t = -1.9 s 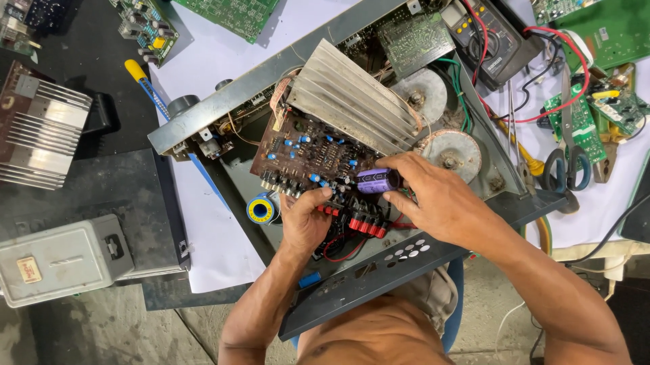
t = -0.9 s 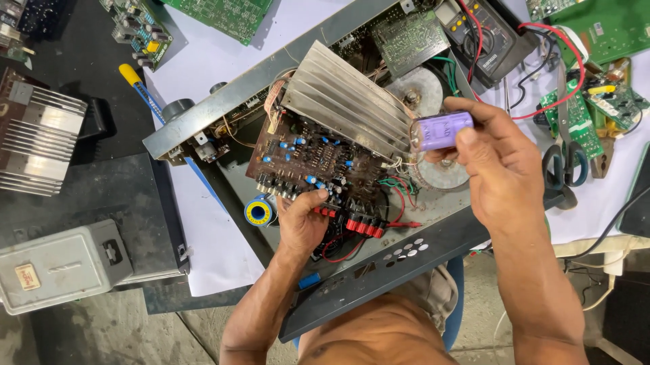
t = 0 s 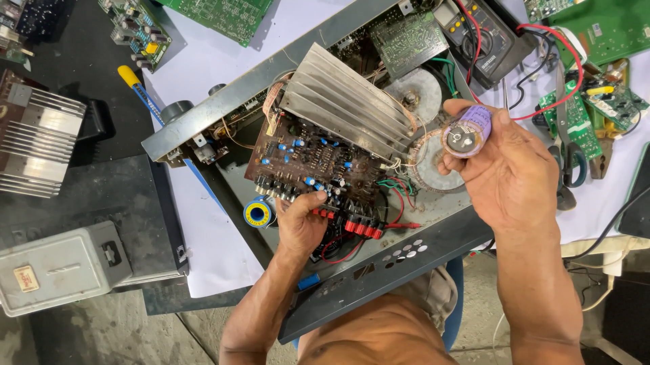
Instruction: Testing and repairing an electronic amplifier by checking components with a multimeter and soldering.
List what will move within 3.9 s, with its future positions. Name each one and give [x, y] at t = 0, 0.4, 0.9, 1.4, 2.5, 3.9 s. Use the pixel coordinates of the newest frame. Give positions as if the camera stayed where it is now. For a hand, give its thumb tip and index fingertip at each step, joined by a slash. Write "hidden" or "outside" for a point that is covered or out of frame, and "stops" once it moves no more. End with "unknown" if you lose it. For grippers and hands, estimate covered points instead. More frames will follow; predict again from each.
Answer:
large purple capacitor: [467, 132] [466, 133] [463, 136] [458, 138] [472, 133] [497, 99]
right hand: [501, 116]/[456, 114] [500, 119]/[457, 118] [498, 123]/[453, 113] [491, 124]/[450, 112] [509, 119]/[465, 108] [532, 103]/[485, 93]

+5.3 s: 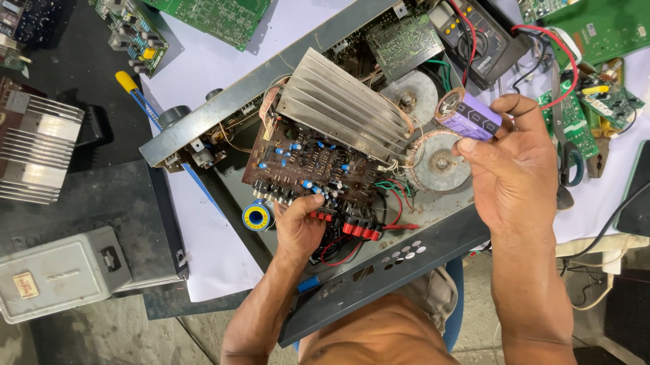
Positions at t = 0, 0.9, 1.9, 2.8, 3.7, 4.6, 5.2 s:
brown amplifier circuit board with finned heatsink: [321, 143] [321, 143] [323, 141] [323, 142] [324, 142] [323, 143] [357, 127]
large purple capacitor: [468, 116] [455, 124] [409, 149] [370, 185] [433, 141] [468, 131] [453, 149]
left hand: [314, 200]/[307, 212] [315, 199]/[308, 211] [319, 199]/[308, 220] [321, 200]/[310, 221] [317, 203]/[317, 212] [323, 201]/[305, 226] [373, 183]/[352, 196]
right hand: [464, 146]/[497, 109] [452, 150]/[481, 113] [416, 167]/[419, 134] [377, 197]/[369, 171] [432, 167]/[454, 112] [450, 151]/[469, 110] [448, 169]/[460, 135]

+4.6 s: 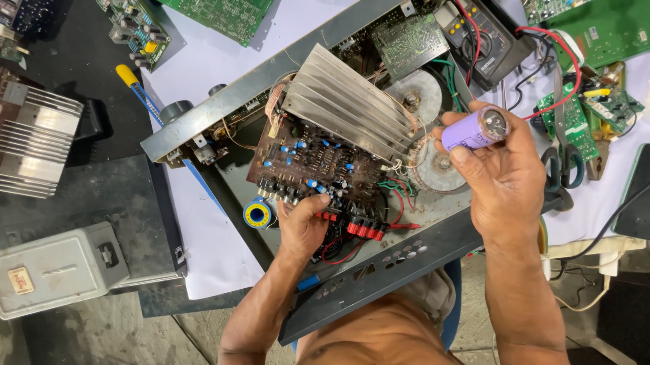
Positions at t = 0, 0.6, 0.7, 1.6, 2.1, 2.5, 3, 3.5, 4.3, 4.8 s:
brown amplifier circuit board with finned heatsink: [326, 140] [365, 123] [373, 117] [354, 107] [357, 104] [357, 102] [354, 102] [341, 103] [337, 106] [335, 113]
large purple capacitor: [474, 130] [456, 147] [457, 151] [447, 153] stops
small blue capacitor: [308, 282] [308, 282] [308, 282] [308, 282] hidden hidden hidden [322, 278] [499, 110] [483, 117]
left hand: [325, 199]/[307, 224] [379, 180]/[358, 193] [389, 173]/[362, 139] [377, 159]/[357, 132] [373, 153]/[362, 151] [375, 151]/[365, 141] [370, 149]/[356, 157] [351, 147]/[337, 154] [345, 146]/[336, 146] [361, 163]/[316, 74]
right hand: [457, 149]/[476, 109] [452, 168]/[465, 134] [454, 173]/[457, 137] [336, 296]/[332, 293] [302, 286]/[298, 284] [299, 300]/[290, 296] [303, 286]/[307, 294] [341, 281]/[339, 270] [511, 146]/[505, 124] [440, 180]/[435, 147]

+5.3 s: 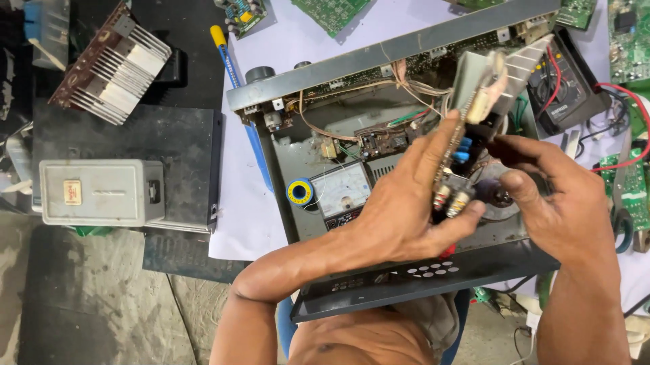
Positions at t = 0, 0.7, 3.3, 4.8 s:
brown amplifier circuit board with finned heatsink: [475, 127] [466, 125] [436, 129] [461, 128]
large purple capacitor: hidden hidden outside [525, 149]
left hand: [477, 211]/[452, 112] [491, 211]/[455, 104] [449, 179]/[416, 97] [445, 182]/[435, 127]
right hand: [507, 175]/[503, 144] [456, 250]/[497, 182] outside [497, 147]/[506, 129]

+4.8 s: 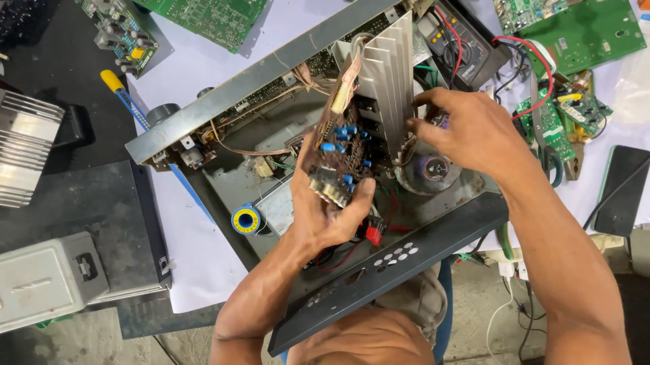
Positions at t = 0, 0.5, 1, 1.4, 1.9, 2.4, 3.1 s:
brown amplifier circuit board with finned heatsink: [361, 122] [377, 139] [376, 169] [359, 202] [330, 189] [331, 154] [443, 159]
large purple capacitor: [432, 168] [432, 168] [432, 168] [432, 168] [432, 168] [436, 172] [499, 142]
large purple capacitor: [439, 120] [433, 125] [430, 122] [427, 123] [439, 108] [470, 129] [536, 174]
left hand: [363, 179]/[336, 127] [377, 200]/[350, 135] [375, 230]/[347, 171] [369, 241]/[333, 194] [331, 244]/[315, 242] [321, 212]/[319, 200] [474, 224]/[444, 158]
right hand: [413, 125]/[418, 104] [423, 136]/[422, 130] [411, 137]/[414, 126] [411, 135]/[410, 131] [426, 108]/[423, 91] [424, 187]/[431, 152] [533, 132]/[481, 137]

